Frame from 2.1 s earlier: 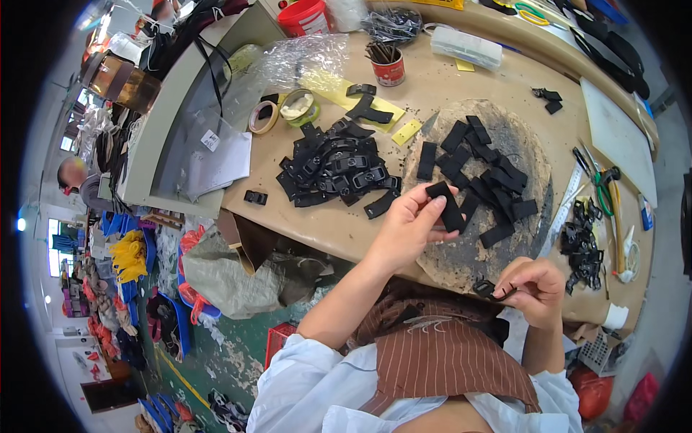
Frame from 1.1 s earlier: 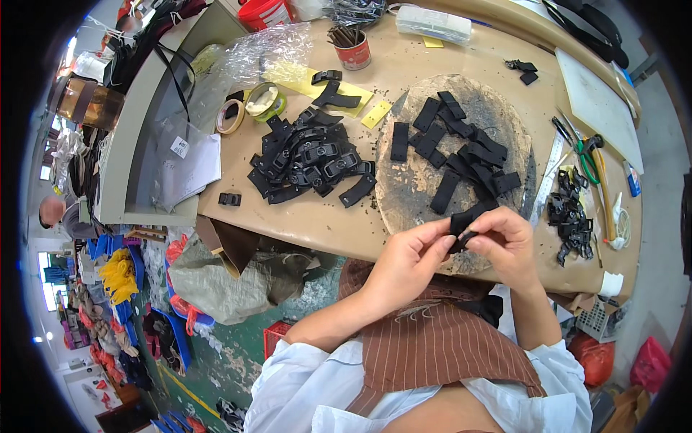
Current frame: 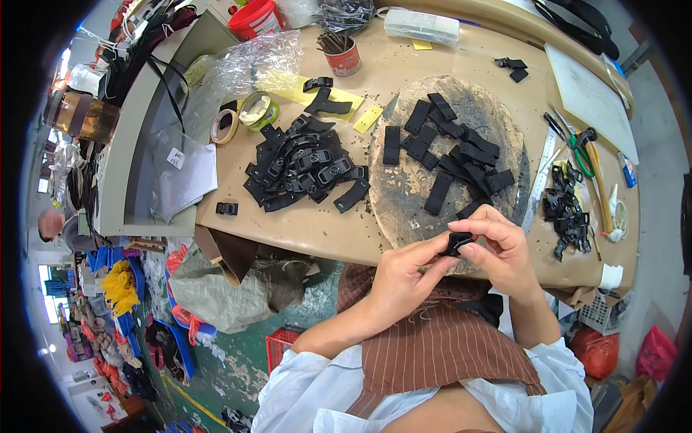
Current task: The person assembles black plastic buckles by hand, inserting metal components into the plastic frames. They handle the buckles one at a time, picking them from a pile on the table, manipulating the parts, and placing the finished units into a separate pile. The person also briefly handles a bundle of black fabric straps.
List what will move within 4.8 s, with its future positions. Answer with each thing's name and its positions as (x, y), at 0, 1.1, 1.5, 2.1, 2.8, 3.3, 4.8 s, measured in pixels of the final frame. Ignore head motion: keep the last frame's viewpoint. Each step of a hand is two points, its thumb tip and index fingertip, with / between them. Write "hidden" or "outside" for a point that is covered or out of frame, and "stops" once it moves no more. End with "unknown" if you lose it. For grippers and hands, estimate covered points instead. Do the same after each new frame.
black plastic buckle: (457, 245) (457, 238) (459, 241) (437, 243) (338, 159) hidden hidden
short black webbing strap: (460, 237) (472, 228) (475, 233) (447, 240) (357, 145) (357, 139) (357, 139)
black plastic buckle: hidden hidden hidden hidden hidden (472, 224) (455, 234)
left hand: (449, 259)/(452, 235) (444, 250)/(442, 225) (439, 242)/(442, 237) (417, 238)/(422, 233) (345, 174)/(328, 159) (466, 232)/(475, 220) (448, 232)/(448, 216)
right hand: (464, 252)/(454, 227) (476, 237)/(477, 221) (477, 242)/(475, 232) (459, 242)/(458, 238) (578, 169)/(583, 163) (483, 229)/(482, 218) (460, 253)/(462, 249)

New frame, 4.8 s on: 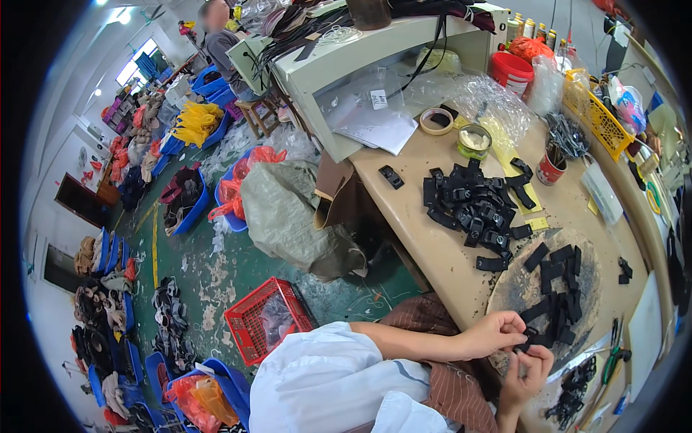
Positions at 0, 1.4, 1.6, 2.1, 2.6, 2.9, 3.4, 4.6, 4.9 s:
black plastic buckle: (523, 344) (523, 375) (524, 367) (535, 355) (527, 353) (523, 358) (523, 355) (520, 315) (491, 211)
short black webbing strap: (552, 270) (547, 273) (546, 282) (547, 326) (531, 341) (530, 348) (531, 354) (527, 323) (503, 221)
left hand: (522, 340)/(527, 330) (541, 279)/(541, 272) (539, 286)/(541, 285) (539, 330)/(547, 327) (522, 345)/(532, 340) (515, 353)/(522, 355) (509, 356)/(520, 347) (514, 299)/(516, 294) (493, 221)/(489, 202)
right hand: (515, 358)/(521, 357) (520, 387)/(535, 377) (525, 382)/(540, 373) (533, 370)/(548, 364) (525, 360)/(537, 352) (525, 364)/(537, 356) (529, 360)/(536, 351) (543, 352)/(553, 343) (588, 374)/(598, 375)

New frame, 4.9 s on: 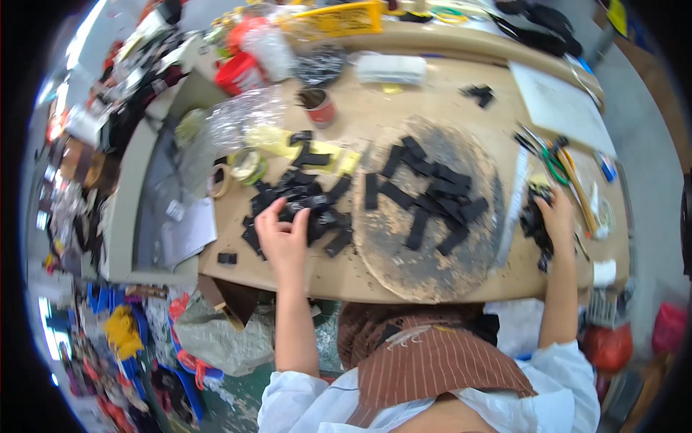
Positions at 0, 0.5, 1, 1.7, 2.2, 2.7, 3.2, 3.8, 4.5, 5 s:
black plastic buckle: hidden (517, 191) (445, 255) (415, 286) (329, 273) (351, 271) (348, 269) (382, 236) stops
brown translucent water bottle: (86, 166) (86, 166) (86, 166) (86, 166) (86, 166) (87, 158) (74, 197) stops
tied bundle of black fabric pieces: hidden (103, 135) (103, 135) (103, 135) (103, 135) (103, 135) (103, 135) (116, 134) (111, 120) (116, 132)
left hand: (306, 213)/(290, 203) (423, 265)/(417, 249) (436, 261)/(448, 248) (411, 285)/(424, 268) (295, 238)/(289, 202) (105, 151)/(84, 174) (92, 191)/(67, 219) (108, 136)/(115, 147) (120, 124)/(105, 149) (113, 128)/(115, 144)
right hand: (543, 199)/(554, 189) (525, 187)/(525, 176) (468, 259)/(465, 254) (414, 294)/(399, 281) (352, 271)/(349, 261) (368, 272)/(367, 261) (367, 267)/(364, 256) (399, 235)/(399, 225) (404, 229)/(404, 219) (403, 230)/(402, 220)

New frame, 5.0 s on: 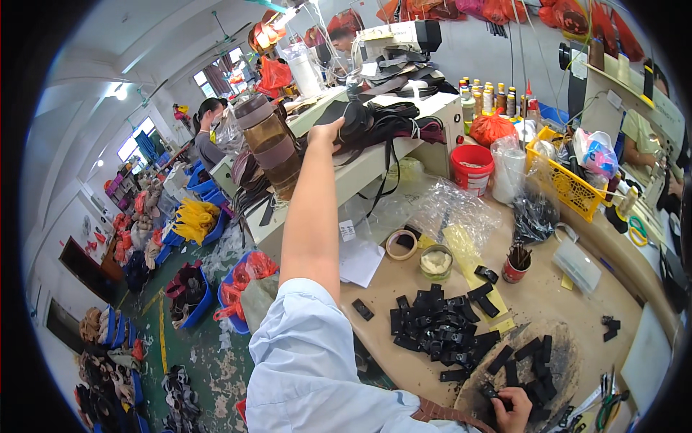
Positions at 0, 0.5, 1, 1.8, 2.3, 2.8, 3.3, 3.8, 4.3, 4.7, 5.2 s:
black plastic buckle: (488, 390) (490, 390) (511, 389) (496, 390) stops
tied bundle of black fabric pieces: (345, 120) (360, 109) (379, 122) (499, 314) (499, 319) (499, 319) (488, 332) (485, 333) (482, 352) (476, 358) (513, 352)
bunch of black and tan strips: hidden hidden hidden (482, 260) (487, 262) (484, 263) (474, 268) (466, 273) (477, 276) (473, 263) (352, 126)
left hand: (347, 117)/(338, 128) (360, 108)/(358, 114) (374, 140)/(371, 128) (487, 342)/(492, 308) (448, 293)/(493, 301) (453, 298)/(491, 298) (452, 347)/(491, 306) (453, 353)/(488, 305) (450, 310)/(482, 299) (463, 282)/(470, 283) (359, 120)/(365, 129)
right hand: (498, 398)/(504, 392) (498, 397)/(504, 392) (509, 393)/(517, 384) (532, 339)/(524, 343) (533, 333)/(524, 348) (531, 334)/(527, 352) (513, 354)/(530, 345) (495, 358)/(536, 304) (497, 359)/(516, 336) (493, 366)/(508, 342) (529, 354)/(549, 336)

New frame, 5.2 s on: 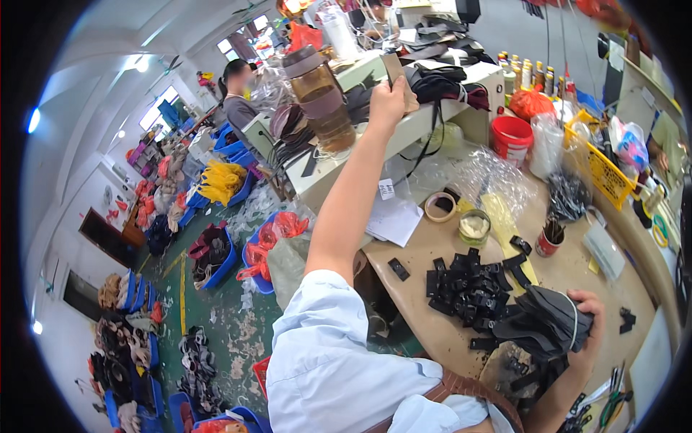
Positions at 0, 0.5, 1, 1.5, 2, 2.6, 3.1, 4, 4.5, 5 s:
tied bundle of black fabric pieces: (546, 322) (559, 289) (538, 284) (537, 288) (534, 286) (528, 283) (531, 282) (533, 279) (530, 284) (527, 283)
bunch of black and tan strips: (396, 82) (376, 105) stops
black fabric piece with grey backing: hidden hidden hidden hidden (530, 288) (530, 318) (533, 321) (529, 303) (512, 287) (370, 191)
left hand: (404, 76)/(409, 87) (437, 103)/(412, 76) (503, 272)/(511, 245) (503, 279)/(508, 246) (515, 300)/(524, 271) (507, 324)/(518, 324) (506, 334)/(523, 337) (512, 310)/(517, 293) (508, 281)/(514, 265) (354, 198)/(366, 192)
right hand: (561, 326)/(580, 309) (567, 311)/(588, 288) (557, 301)/(567, 274) (549, 305)/(563, 284) (535, 312)/(559, 284) (536, 313)/(562, 284) (539, 311)/(565, 282) (536, 310)/(560, 282) (541, 313)/(556, 277) (551, 302)/(561, 275)

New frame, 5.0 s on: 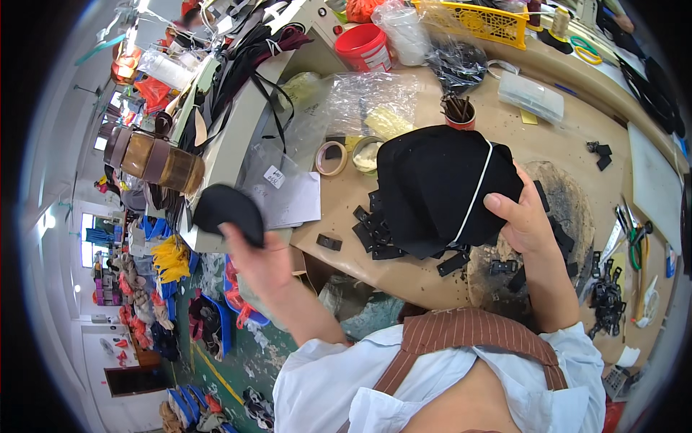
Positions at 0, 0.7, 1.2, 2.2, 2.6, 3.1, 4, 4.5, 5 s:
tied bundle of black fabric pieces: (447, 191) (451, 182) (459, 174) (453, 165) (434, 167) (449, 169) (448, 210) (221, 85) (221, 75)
black fabric piece with grey backing: (229, 213) (130, 241) (109, 240) hidden hidden hidden hidden hidden hidden
left hand: (221, 231)/(225, 217) (132, 253)/(134, 245) (116, 249)/(115, 246) (133, 243)/(131, 239) (420, 215)/(414, 206) (435, 232)/(432, 231) (444, 246)/(434, 201) (209, 98)/(220, 91) (198, 101)/(207, 98)
right hand: (488, 199)/(486, 156) (496, 188)/(482, 156) (501, 182)/(483, 163) (502, 175)/(477, 159) (465, 194)/(465, 170) (482, 193)/(483, 169) (478, 228)/(475, 186) (576, 224)/(576, 200) (603, 288)/(607, 268)

